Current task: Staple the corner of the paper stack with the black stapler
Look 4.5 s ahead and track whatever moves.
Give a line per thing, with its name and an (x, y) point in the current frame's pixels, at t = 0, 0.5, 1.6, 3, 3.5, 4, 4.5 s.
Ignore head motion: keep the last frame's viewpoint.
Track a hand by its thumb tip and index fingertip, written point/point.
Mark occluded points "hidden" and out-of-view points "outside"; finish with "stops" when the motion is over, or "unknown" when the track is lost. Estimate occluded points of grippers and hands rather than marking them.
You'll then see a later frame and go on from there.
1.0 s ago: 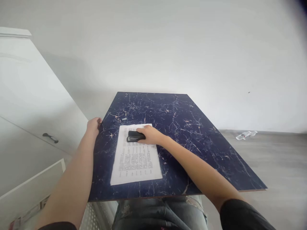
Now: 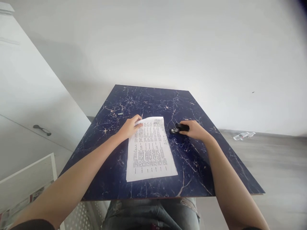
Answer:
black stapler with orange button: (179, 129) (173, 129) (169, 128) (123, 136) (125, 135) (125, 136) (134, 124)
stack of printed paper: (151, 148) (148, 153) (149, 153) (124, 153) stops
left hand: (142, 125)/(142, 123) (142, 126)/(141, 123) (145, 127)/(144, 124) (114, 114)/(114, 115) (107, 112)/(110, 115) (107, 114)/(110, 115) (109, 110)/(113, 113)
right hand: (180, 131)/(179, 129) (170, 124)/(169, 127) (166, 120)/(171, 129) (126, 123)/(125, 129) (133, 131)/(131, 131) (130, 134)/(130, 133) (136, 128)/(138, 123)

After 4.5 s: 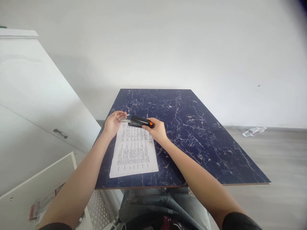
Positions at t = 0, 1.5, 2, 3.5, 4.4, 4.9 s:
black stapler with orange button: (141, 123) (144, 126) (134, 139) (171, 136) stops
stack of printed paper: (134, 148) (134, 148) (138, 146) (174, 143) stops
left hand: (119, 112)/(122, 114) (124, 115)/(123, 113) (127, 115)/(127, 112) (129, 114)/(127, 114) (157, 135)/(156, 135) (157, 137)/(156, 138)
right hand: (143, 126)/(144, 122) (146, 131)/(152, 129) (140, 142)/(141, 137) (182, 129)/(180, 127) (186, 124)/(189, 128) (184, 125)/(187, 129)

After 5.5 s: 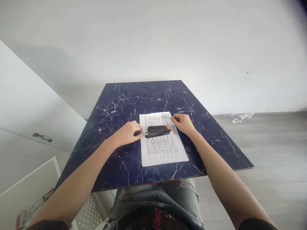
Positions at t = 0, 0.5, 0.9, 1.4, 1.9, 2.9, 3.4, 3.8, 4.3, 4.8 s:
black stapler with orange button: (158, 131) (158, 131) (158, 131) (157, 131) (157, 131) (181, 119) (176, 118) stops
stack of printed paper: (161, 138) (161, 138) (161, 138) (161, 138) (161, 138) (153, 136) (157, 138) stops
left hand: (143, 135)/(143, 136) (142, 135)/(144, 135) (142, 133)/(145, 132) (146, 129)/(150, 128) (144, 125)/(144, 123) (140, 122)/(142, 118) (143, 125)/(145, 120) stops
right hand: (172, 118)/(176, 123) (170, 119)/(174, 123) (160, 134)/(156, 129) (159, 135)/(155, 129) (158, 136)/(156, 129) (183, 121)/(179, 116) (177, 122)/(173, 117) (174, 110)/(171, 115) (174, 110)/(172, 116) (172, 111)/(172, 118)

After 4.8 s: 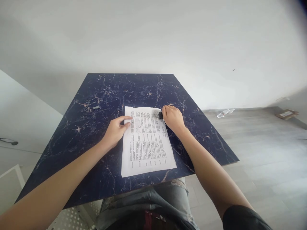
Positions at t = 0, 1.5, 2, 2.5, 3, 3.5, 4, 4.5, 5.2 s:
black stapler with orange button: (165, 115) (152, 115) (147, 122) (147, 122) (146, 123) (165, 121) (189, 120) stops
stack of printed paper: (146, 140) (145, 134) (145, 134) (145, 134) (145, 134) (164, 129) (188, 129) stops
left hand: (131, 124)/(133, 119) (137, 127)/(131, 118) (122, 118)/(127, 110) (115, 112)/(124, 111) (119, 113)/(125, 112) (102, 110)/(105, 107) (97, 112)/(100, 109) (99, 109)/(101, 106) (99, 108)/(102, 107)
right hand: (164, 107)/(163, 114) (156, 118)/(154, 113) (152, 115)/(148, 113) (155, 116)/(150, 116) (149, 125)/(145, 118) (170, 125)/(168, 119) (191, 126)/(189, 118) (194, 123)/(192, 114) (213, 108)/(202, 116)

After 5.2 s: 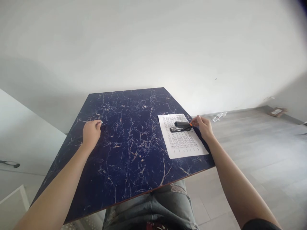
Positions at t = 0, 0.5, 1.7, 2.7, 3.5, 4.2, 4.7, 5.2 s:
black stapler with orange button: (181, 127) (181, 127) (181, 127) (180, 127) (140, 135) stops
stack of printed paper: (180, 135) (180, 135) (180, 135) (180, 135) (138, 147) stops
right hand: (198, 115)/(192, 122) (199, 115)/(194, 122) (198, 115)/(194, 123) (184, 126)/(184, 125) (141, 140)/(143, 133) (178, 109)/(174, 118) (176, 109)/(172, 119) (145, 137)/(143, 132)

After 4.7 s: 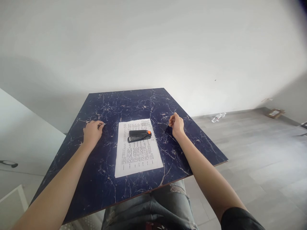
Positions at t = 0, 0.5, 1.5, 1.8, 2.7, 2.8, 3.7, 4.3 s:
black stapler with orange button: (140, 135) (140, 135) (109, 145) (109, 145) (106, 146) stops
stack of printed paper: (138, 147) (138, 147) (108, 159) stops
left hand: (103, 125)/(104, 124) (102, 125)/(103, 125) (97, 123)/(98, 122) (98, 121)/(99, 120) (101, 124)/(104, 122) (102, 124)/(104, 123) (105, 125)/(108, 123) (112, 125)/(115, 123)
right hand: (176, 110)/(171, 119) (145, 137)/(143, 132) (114, 149)/(117, 144) (114, 149)/(115, 144) (112, 150)/(110, 143) (112, 150)/(110, 143) (110, 153)/(109, 141) (114, 149)/(111, 142)

